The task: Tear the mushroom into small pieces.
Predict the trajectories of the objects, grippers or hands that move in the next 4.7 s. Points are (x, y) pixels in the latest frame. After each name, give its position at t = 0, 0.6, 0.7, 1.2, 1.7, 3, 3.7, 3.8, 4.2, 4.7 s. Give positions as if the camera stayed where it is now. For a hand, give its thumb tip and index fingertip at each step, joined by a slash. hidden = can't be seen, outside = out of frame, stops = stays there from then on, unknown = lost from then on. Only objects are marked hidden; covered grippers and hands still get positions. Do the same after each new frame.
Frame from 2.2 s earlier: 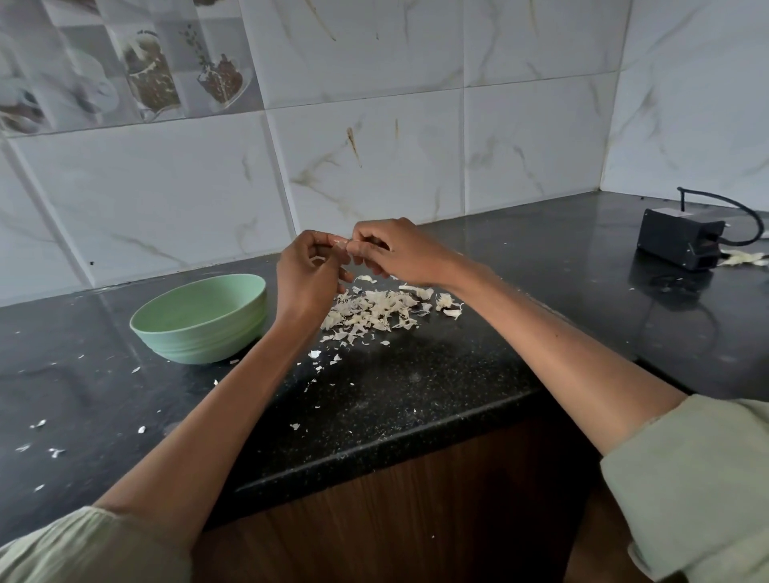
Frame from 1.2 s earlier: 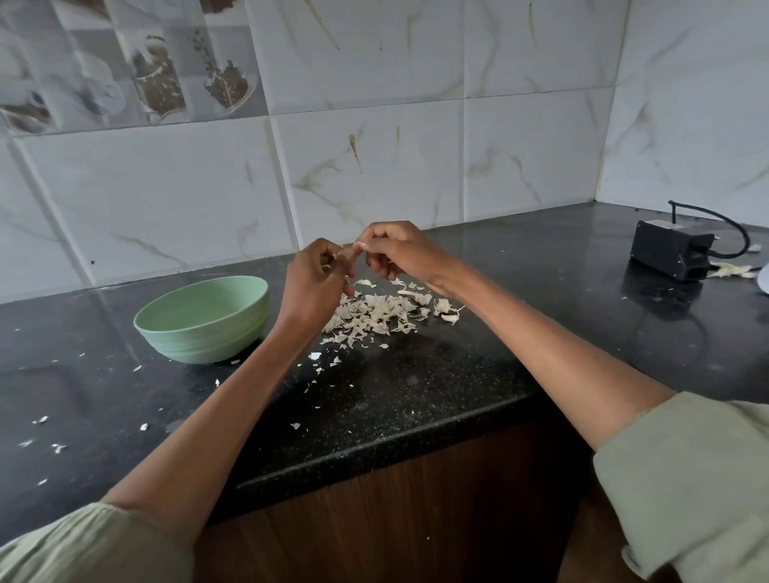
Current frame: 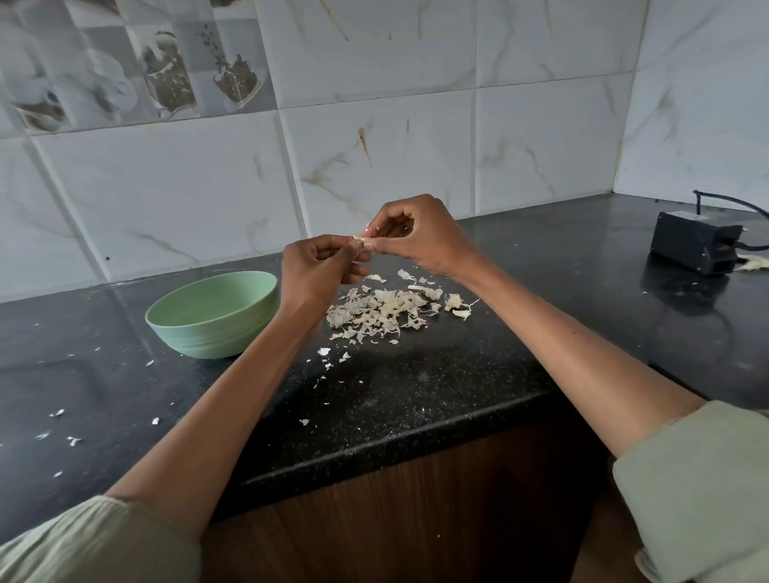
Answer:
right hand: (367, 246)/(371, 237) (362, 247)/(367, 242) (366, 242)/(369, 234) (367, 243)/(362, 228) (367, 258)/(367, 232) (372, 256)/(372, 248) (354, 255)/(368, 239) (355, 260)/(366, 241) (367, 247)/(367, 241) (368, 249)/(368, 247)

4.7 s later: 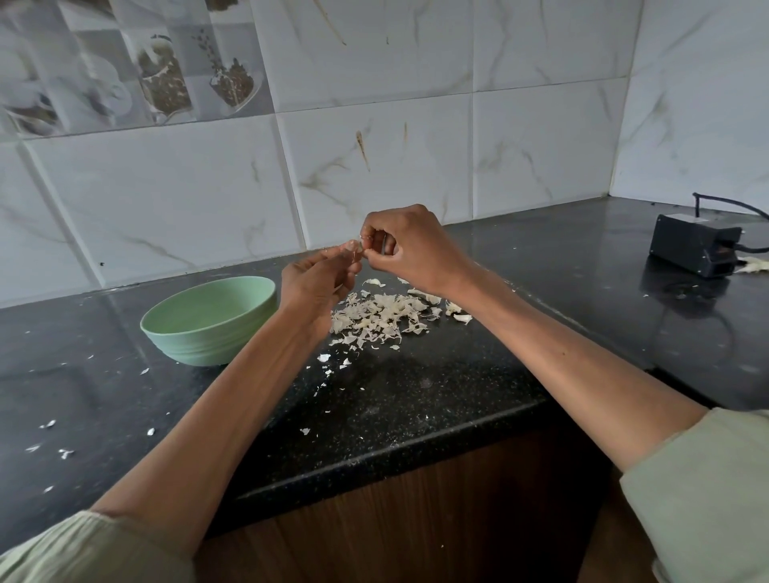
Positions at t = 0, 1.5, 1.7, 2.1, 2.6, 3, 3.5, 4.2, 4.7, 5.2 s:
small pale mushroom piece: (463, 317) (463, 317) (463, 317) (458, 312) (428, 249) (425, 286) (430, 285) (423, 285) (380, 241) (378, 242)
left hand: (354, 252)/(356, 257) (276, 253)/(289, 250) (247, 267)/(255, 270) (305, 241)/(301, 260) (395, 259)/(380, 287) (379, 277)/(386, 280) (381, 274)/(389, 278) (380, 272)/(390, 275) (378, 246)/(372, 247) (379, 245)/(374, 246)
right hand: (368, 253)/(368, 251) (377, 278)/(373, 262) (383, 271)/(387, 275) (453, 326)/(456, 307) (428, 241)/(425, 247) (427, 286)/(429, 283) (428, 290)/(435, 287) (428, 281)/(432, 284) (388, 239)/(384, 234) (385, 247)/(386, 237)

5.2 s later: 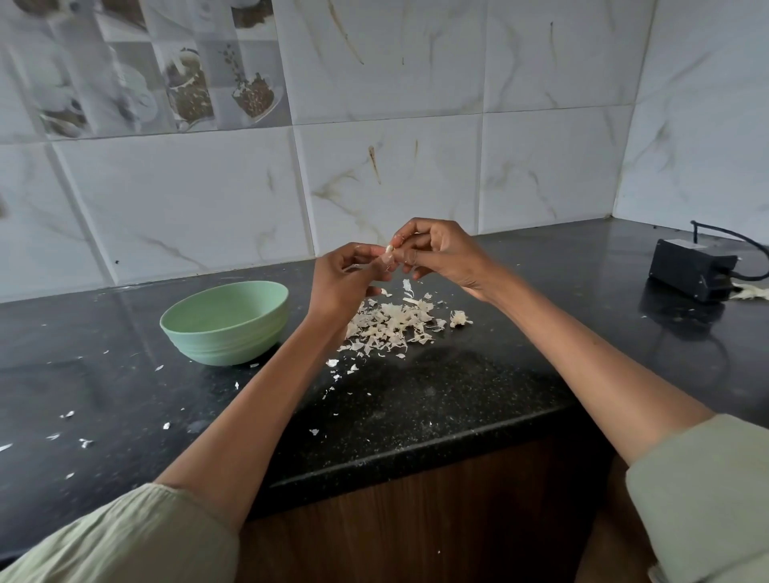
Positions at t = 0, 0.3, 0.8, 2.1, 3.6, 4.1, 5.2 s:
small pale mushroom piece: (388, 254) (386, 253) (390, 263) (383, 260) (391, 250) (383, 254) (372, 259)
left hand: (389, 257)/(384, 258) (382, 261)/(380, 267) (389, 270)/(384, 272) (384, 261)/(384, 268) (381, 251)/(386, 242) (378, 255)/(375, 250) (368, 246)/(379, 272)
right hand: (395, 259)/(396, 249) (390, 256)/(390, 247) (397, 262)/(401, 252) (396, 265)/(395, 252) (391, 254)/(400, 247) (380, 265)/(391, 257) (372, 267)/(385, 275)

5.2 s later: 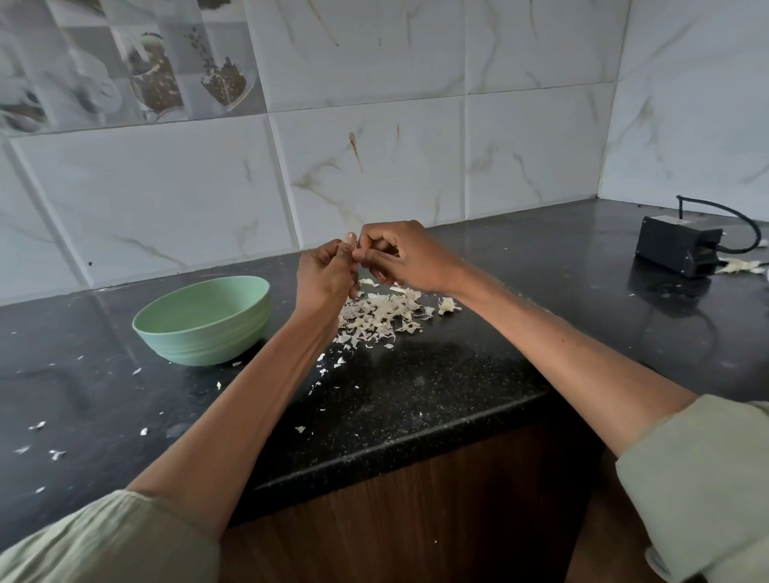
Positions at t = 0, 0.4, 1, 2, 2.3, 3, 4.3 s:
small pale mushroom piece: (354, 248) (356, 235) (356, 232) (366, 227) (371, 224) (365, 221) (367, 240)
left hand: (349, 234)/(362, 261) (353, 223)/(366, 253) (350, 220)/(362, 249) (359, 240)/(370, 264) (344, 261)/(368, 257) (344, 237)/(356, 250) (350, 262)/(374, 260)
right hand: (355, 257)/(369, 265) (365, 236)/(368, 251) (366, 237)/(372, 254) (365, 223)/(377, 250) (373, 223)/(380, 235) (371, 226)/(374, 220) (370, 236)/(373, 236)

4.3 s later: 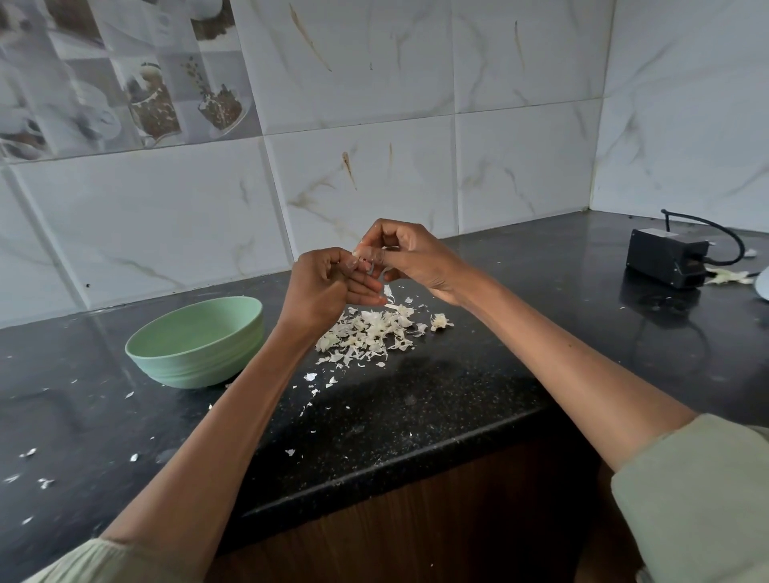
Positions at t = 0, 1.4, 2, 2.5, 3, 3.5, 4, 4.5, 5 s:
left hand: (343, 281)/(366, 279) (368, 263)/(371, 268) (354, 258)/(350, 266) (362, 265)/(364, 272) (343, 244)/(353, 286) (357, 250)/(360, 270) (352, 261)/(357, 271) (348, 265)/(356, 268) (353, 249)/(357, 270)
right hand: (361, 255)/(365, 255) (368, 256)/(370, 263) (358, 254)/(362, 253) (366, 252)/(364, 259) (362, 258)/(361, 242) (362, 262)/(368, 235) (360, 264)/(362, 243) (368, 257)/(369, 238) (361, 261)/(366, 247)

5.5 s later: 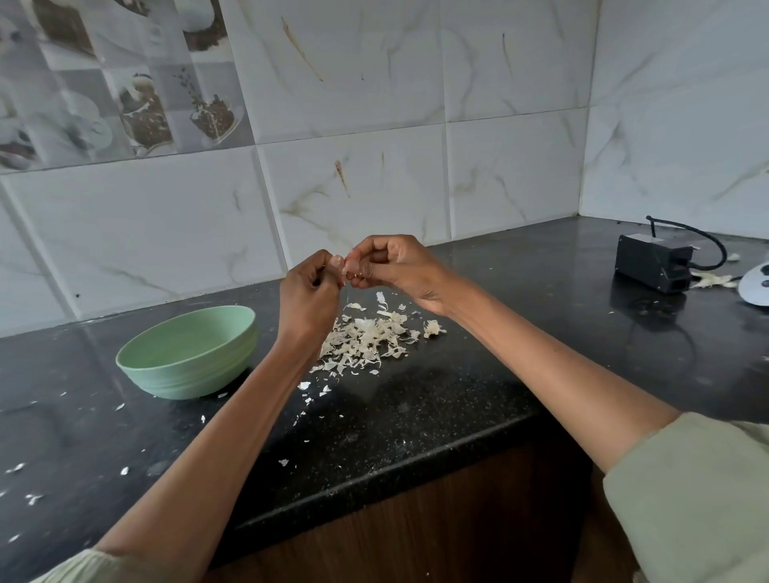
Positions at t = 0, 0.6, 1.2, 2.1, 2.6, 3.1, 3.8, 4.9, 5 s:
small pale mushroom piece: (340, 262) (346, 269) (350, 269) (337, 265) (340, 265) (351, 270) (351, 275) (288, 293) hidden
left hand: (335, 263)/(338, 286) (337, 274)/(353, 286) (341, 275)/(349, 278) (337, 273)/(340, 274) (341, 267)/(343, 277) (351, 268)/(344, 267) (348, 272)/(346, 273) (270, 300)/(290, 293) (249, 302)/(270, 294)
right hand: (351, 273)/(349, 266) (352, 264)/(350, 263) (357, 269)/(353, 259) (354, 274)/(354, 254) (354, 275)/(351, 255) (361, 270)/(364, 254) (347, 272)/(361, 255) (352, 305)/(361, 296) (367, 298)/(366, 299)

